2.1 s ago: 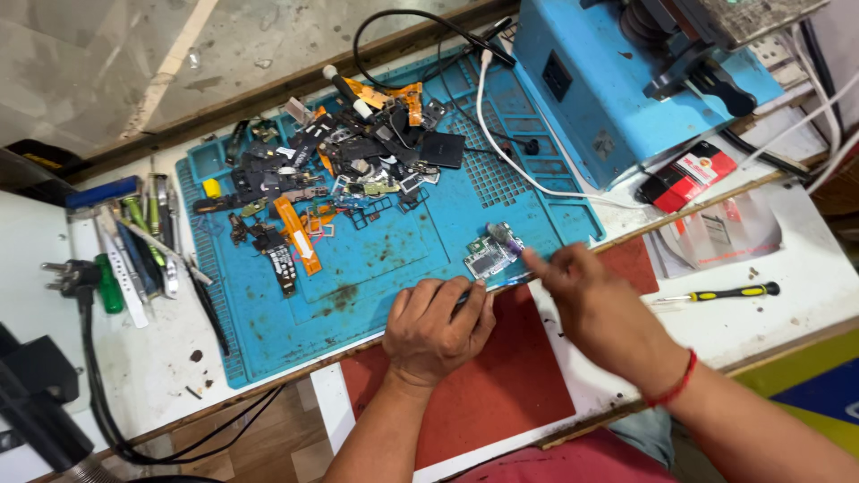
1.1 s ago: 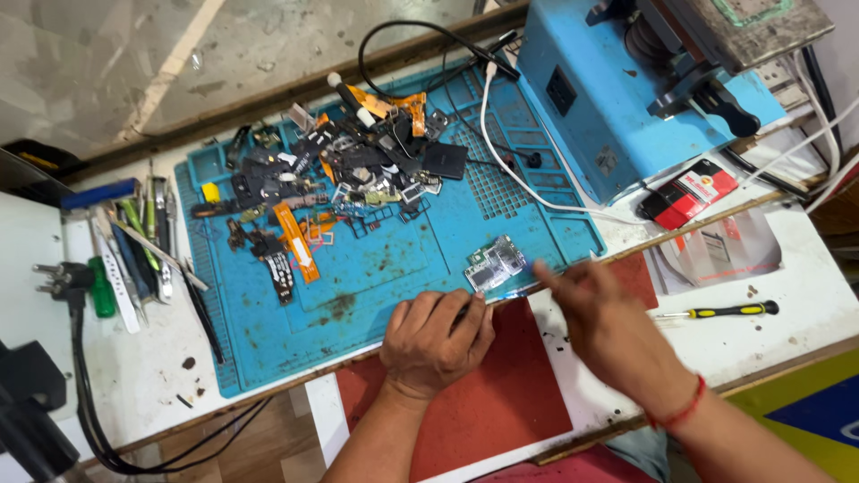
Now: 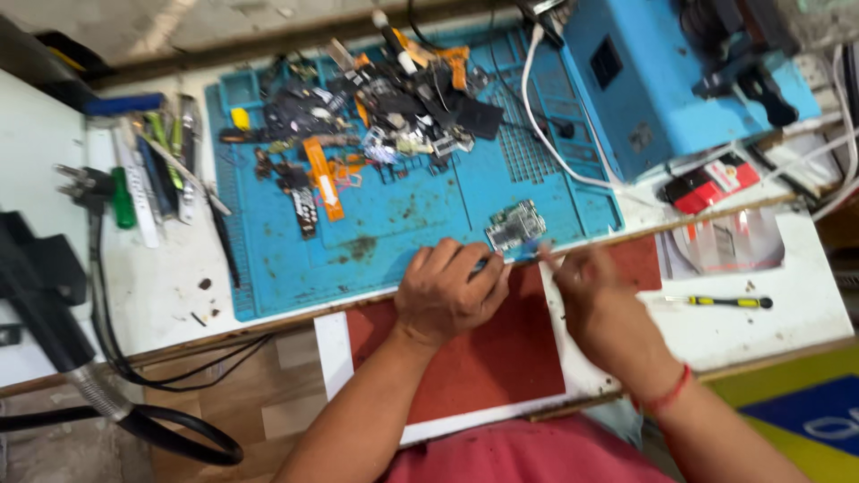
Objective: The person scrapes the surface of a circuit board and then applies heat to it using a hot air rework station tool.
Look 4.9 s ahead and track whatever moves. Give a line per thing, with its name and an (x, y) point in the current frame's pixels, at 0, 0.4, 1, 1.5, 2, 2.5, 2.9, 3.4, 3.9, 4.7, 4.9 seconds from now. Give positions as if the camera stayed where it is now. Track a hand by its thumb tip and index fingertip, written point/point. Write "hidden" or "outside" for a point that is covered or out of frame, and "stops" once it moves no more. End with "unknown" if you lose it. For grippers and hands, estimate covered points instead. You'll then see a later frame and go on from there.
purple-handled toothbrush: (544, 251) (526, 251) (533, 267) (534, 269) (567, 243) (548, 243) (553, 238) (552, 232) (543, 244) (530, 260) (514, 231)
right hand: (568, 292)/(540, 250) (543, 296)/(530, 250) (567, 317)/(528, 266) (566, 321)/(535, 270) (581, 286)/(569, 237) (575, 296)/(548, 240) (579, 279)/(554, 236) (572, 270)/(551, 234) (573, 286)/(540, 242) (571, 307)/(530, 257) (549, 288)/(521, 243)

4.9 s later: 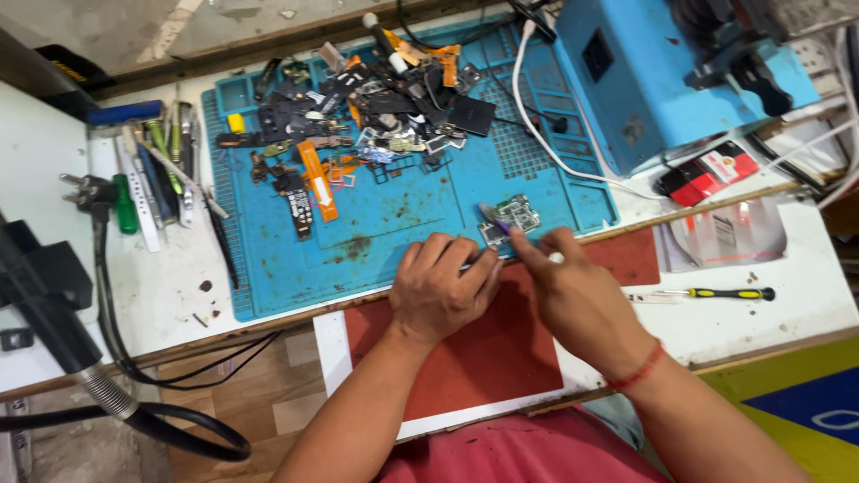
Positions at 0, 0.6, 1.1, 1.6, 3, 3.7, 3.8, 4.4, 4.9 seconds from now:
purple-handled toothbrush: (513, 232) (519, 263) (530, 250) (542, 246) (562, 250) (516, 256) (537, 224) (523, 254) (521, 256)
right hand: (547, 290)/(520, 244) (553, 310)/(518, 259) (548, 292)/(529, 248) (575, 291)/(539, 242) (580, 292)/(555, 239) (558, 295)/(517, 250) (567, 268)/(543, 225) (559, 299)/(521, 242) (554, 300)/(520, 255)

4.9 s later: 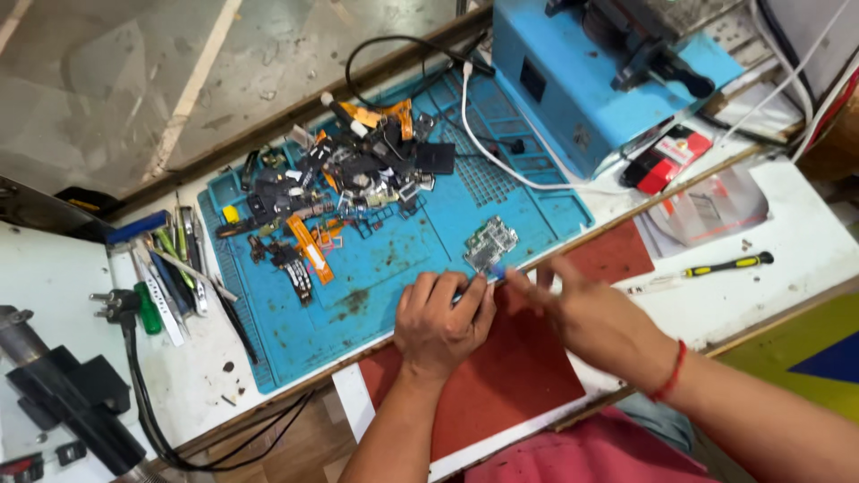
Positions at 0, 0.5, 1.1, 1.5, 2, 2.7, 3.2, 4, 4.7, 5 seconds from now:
small green circuit board: (490, 244) (486, 243) (487, 248) (485, 250) (486, 248) (484, 239) (500, 239) (462, 232) (479, 269) (470, 258)
purple-handled toothbrush: (510, 274) (507, 273) (516, 268) (523, 249) (506, 267) (482, 264) (510, 279) (565, 299) (524, 273) (521, 254)
left hand: (487, 283)/(482, 278) (484, 283)/(479, 276) (487, 286)/(478, 283) (485, 290)/(478, 286) (484, 288)/(475, 282) (481, 290)/(474, 281) (474, 228)/(487, 204) (458, 227)/(437, 205) (483, 298)/(448, 267) (482, 288)/(444, 269)
right hand: (552, 309)/(508, 273) (554, 302)/(507, 271) (557, 291)/(507, 262) (561, 286)/(522, 247) (536, 305)/(502, 262) (528, 305)/(487, 262) (564, 317)/(509, 270) (582, 327)/(563, 291) (562, 312)/(519, 263) (554, 287)/(516, 255)

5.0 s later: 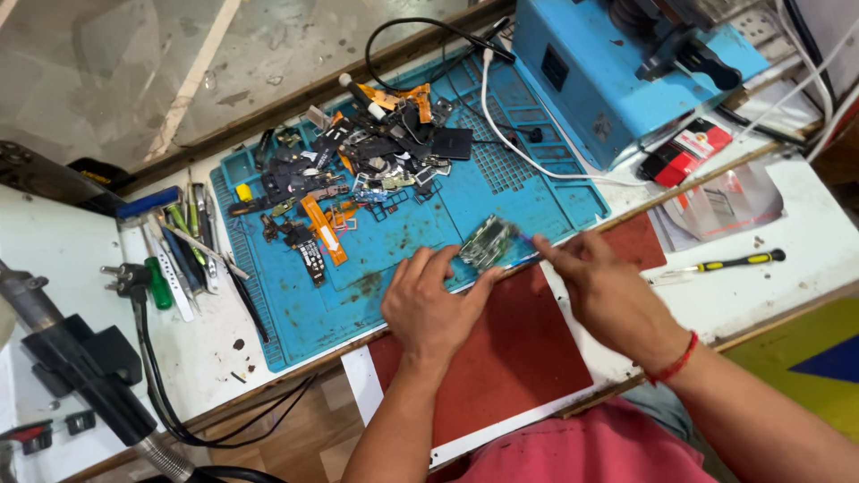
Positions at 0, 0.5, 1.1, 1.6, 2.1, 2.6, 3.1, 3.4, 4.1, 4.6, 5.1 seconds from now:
purple-handled toothbrush: (537, 241) (530, 267) (519, 262) (512, 267) (536, 267) (517, 259) (513, 264) (534, 243) (539, 253) (534, 269) (508, 256)
left hand: (496, 274)/(459, 252) (503, 273)/(468, 250) (504, 277)/(469, 247) (501, 272)/(469, 242) (503, 273)/(467, 247) (500, 274)/(466, 248) (497, 280)/(467, 250) (501, 282)/(465, 253) (495, 286)/(467, 247) (496, 271)/(469, 241) (494, 272)/(474, 238)
right hand: (567, 276)/(532, 242) (561, 308)/(525, 261) (540, 298)/(517, 257) (551, 294)/(508, 260) (585, 303)/(534, 260) (550, 295)/(519, 258) (549, 292)/(506, 259) (563, 272)/(531, 244) (565, 280)/(535, 251) (554, 288)/(522, 259) (553, 281)/(518, 250)

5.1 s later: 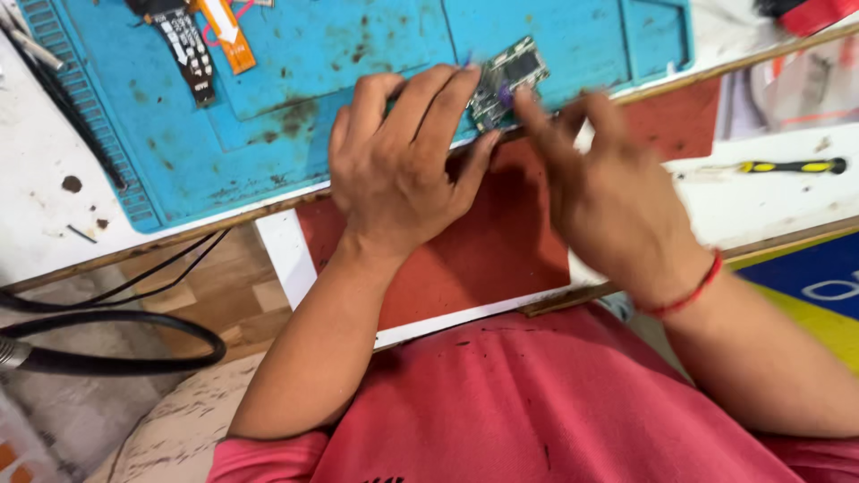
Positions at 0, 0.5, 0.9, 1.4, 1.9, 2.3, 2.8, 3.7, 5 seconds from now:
purple-handled toothbrush: (521, 102) (541, 124) (574, 76) (554, 83) (567, 62) (563, 89) (580, 83) (546, 125) (508, 139)
left hand: (498, 126)/(481, 59) (493, 135)/(471, 70) (501, 134)/(484, 65) (498, 144)/(480, 80) (503, 140)/(465, 79) (503, 139)/(464, 77) (502, 148)/(461, 86) (499, 138)/(458, 76) (494, 144)/(450, 65)
right hand: (577, 153)/(541, 94) (586, 161)/(544, 105) (595, 151)/(565, 87) (582, 153)/(550, 93) (598, 148)/(557, 83) (591, 170)/(543, 105) (610, 171)/(567, 94) (588, 182)/(553, 109) (566, 165)/(516, 100)

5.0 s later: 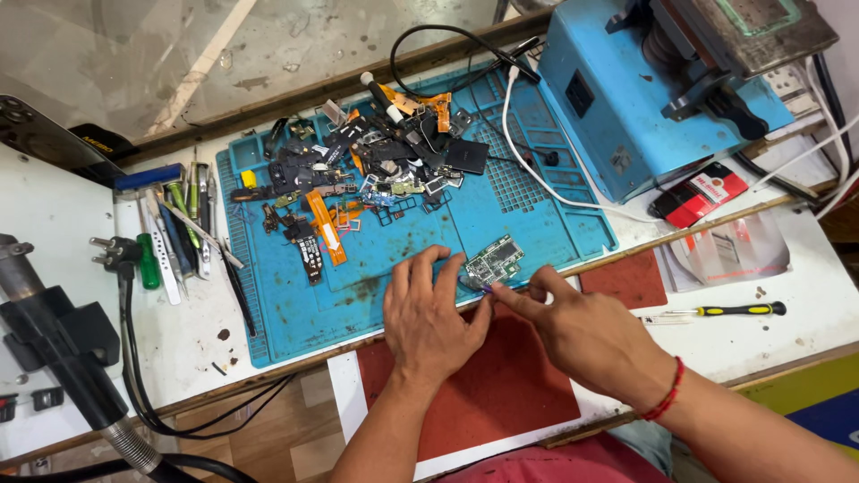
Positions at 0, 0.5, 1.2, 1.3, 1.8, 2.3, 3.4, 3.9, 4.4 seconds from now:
small green circuit board: (491, 263) (488, 258) (490, 260) (487, 263) (488, 262) (492, 245) (498, 252) (495, 250) (485, 254)
purple-handled toothbrush: (497, 290) (508, 286) (498, 284) (521, 255) (502, 261) (513, 266) (508, 277) (509, 277) (495, 241)
right hand: (539, 304)/(497, 266) (549, 317)/(512, 275) (536, 310)/(504, 268) (540, 306)/(513, 265) (535, 305)/(499, 267) (544, 307)/(505, 269) (539, 302)/(506, 262) (547, 313)/(506, 263) (531, 295)/(501, 251)

